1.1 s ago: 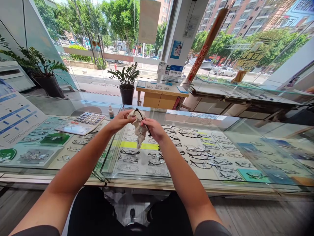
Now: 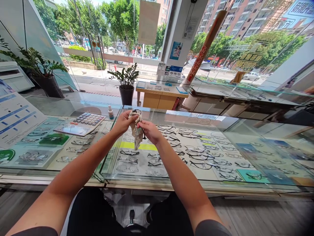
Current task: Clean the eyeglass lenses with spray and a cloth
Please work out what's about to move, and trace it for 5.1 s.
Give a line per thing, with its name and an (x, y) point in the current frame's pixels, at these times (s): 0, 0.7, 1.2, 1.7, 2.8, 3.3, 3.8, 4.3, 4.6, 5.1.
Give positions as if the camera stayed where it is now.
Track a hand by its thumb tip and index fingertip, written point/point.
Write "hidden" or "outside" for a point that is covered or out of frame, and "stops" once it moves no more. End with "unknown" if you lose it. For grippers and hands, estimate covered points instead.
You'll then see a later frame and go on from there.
black half-rim eyeglasses: (140, 123) (140, 122) (145, 118) (145, 118) (157, 113) (154, 116) (149, 123) (149, 123) (147, 122) (151, 86)
beige cleaning cloth: (136, 130) (137, 130) (137, 120) (134, 112) (141, 119) (133, 144) stops
left hand: (140, 116)/(137, 118) (141, 117)/(138, 117) (131, 107)/(132, 110) (132, 111)/(135, 106) (133, 112)/(137, 115) (146, 134)/(140, 141) (144, 126)/(141, 107) (145, 128)/(141, 113) (143, 125)/(136, 109) (142, 99)/(122, 70)
right hand: (137, 123)/(138, 127) (139, 121)/(139, 126) (144, 117)/(144, 121) (143, 116)/(142, 122) (155, 111)/(153, 114) (154, 115)/(153, 120) (150, 123)/(150, 129) (151, 121)/(149, 125) (164, 108)/(164, 112) (201, 73)/(175, 88)

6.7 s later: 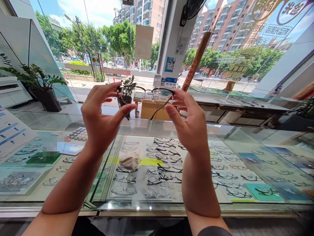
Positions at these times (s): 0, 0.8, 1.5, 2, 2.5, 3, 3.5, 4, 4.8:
left hand: (138, 108)/(123, 84) (134, 105)/(119, 85) (133, 105)/(121, 84) (131, 104)/(117, 84) (135, 105)/(118, 84) (138, 108)/(119, 87) (134, 105)/(122, 85) (138, 107)/(119, 82) (140, 110)/(113, 85)
right hand: (165, 106)/(168, 91) (161, 105)/(168, 88) (163, 105)/(172, 86) (160, 108)/(175, 82) (162, 107)/(174, 83) (162, 108)/(168, 91) (162, 106)/(175, 88) (160, 107)/(174, 87) (168, 99)/(168, 87)

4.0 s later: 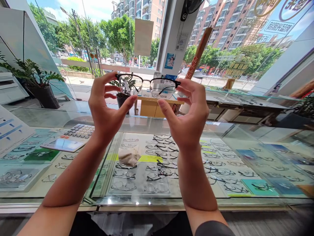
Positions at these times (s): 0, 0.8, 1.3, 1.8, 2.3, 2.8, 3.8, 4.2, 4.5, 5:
black half-rim eyeglasses: (147, 85) (143, 88) (143, 90) (146, 90) (147, 91) (147, 91) (155, 107) (155, 109) (155, 111) (163, 103)
left hand: (137, 102)/(117, 75) (140, 105)/(111, 78) (139, 107)/(108, 77) (141, 108)/(117, 80) (142, 108)/(119, 80) (142, 108)/(120, 79) (147, 119)/(135, 87) (148, 121)/(139, 88) (147, 122)/(140, 89) (142, 105)/(139, 102)
right hand: (160, 101)/(175, 80) (168, 93)/(168, 81) (175, 92)/(171, 83) (177, 91)/(173, 87) (179, 90)/(173, 87) (177, 91)/(173, 89) (163, 98)/(158, 99) (154, 106)/(154, 112) (153, 108)/(153, 113) (162, 103)/(159, 108)

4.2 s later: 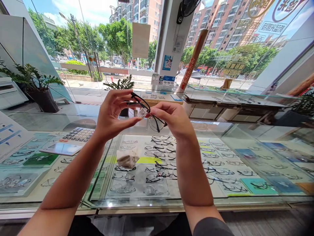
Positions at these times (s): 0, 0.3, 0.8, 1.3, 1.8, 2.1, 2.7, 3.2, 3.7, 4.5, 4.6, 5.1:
black half-rim eyeglasses: (149, 113) (148, 114) (155, 106) (173, 127) (198, 140) (196, 147) (194, 148) (160, 139) stops
black-framed eyeglasses: hidden hidden hidden hidden hidden hidden hidden hidden hidden (147, 99) (142, 96) (144, 102)
left hand: (143, 124)/(134, 93) (142, 125)/(135, 93) (137, 109)/(134, 106) (177, 138)/(170, 138) (190, 139)/(187, 140) (189, 144)/(188, 144) (188, 149)/(187, 148) (188, 145)/(187, 144) (187, 144)/(187, 143) (150, 101)/(145, 104) (143, 99)/(140, 103) (146, 105)/(141, 108)
right hand: (149, 109)/(149, 114) (148, 111)/(149, 116) (156, 106)/(154, 111) (174, 135)/(171, 136) (223, 139)/(222, 138) (221, 151)/(218, 148) (216, 146)/(215, 147) (216, 145)/(213, 148) (218, 146)/(214, 152) (188, 108)/(188, 120) (165, 105)/(165, 112) (146, 110)/(148, 112)

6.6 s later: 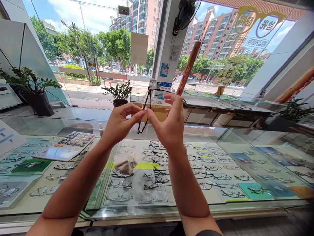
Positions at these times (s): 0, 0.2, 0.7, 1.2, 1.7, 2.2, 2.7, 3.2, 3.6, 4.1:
black-framed eyeglasses: (146, 110) (147, 110) (133, 99) (145, 108) (148, 109) (148, 108) (148, 109) (149, 109) (149, 108) (152, 107)
small spray bottle: (102, 130) (102, 130) (102, 130) (102, 130) (102, 130) (102, 130) (103, 131) (116, 110) (125, 109) (128, 109)
left hand: (148, 113)/(143, 116) (149, 112)/(143, 116) (137, 101)/(130, 105) (147, 111)/(139, 114) (119, 108)/(118, 104) (106, 124)/(103, 122) (110, 132)/(103, 128) (115, 105)/(111, 101) (122, 91)/(126, 96) (137, 108)/(132, 101)
right hand: (149, 110)/(162, 95) (155, 111)/(162, 93) (159, 116)/(156, 105) (136, 120)/(135, 113) (142, 120)/(136, 114) (143, 120)/(138, 116) (143, 121)/(138, 116) (143, 120)/(138, 116) (142, 120)/(139, 116) (144, 116)/(140, 115)

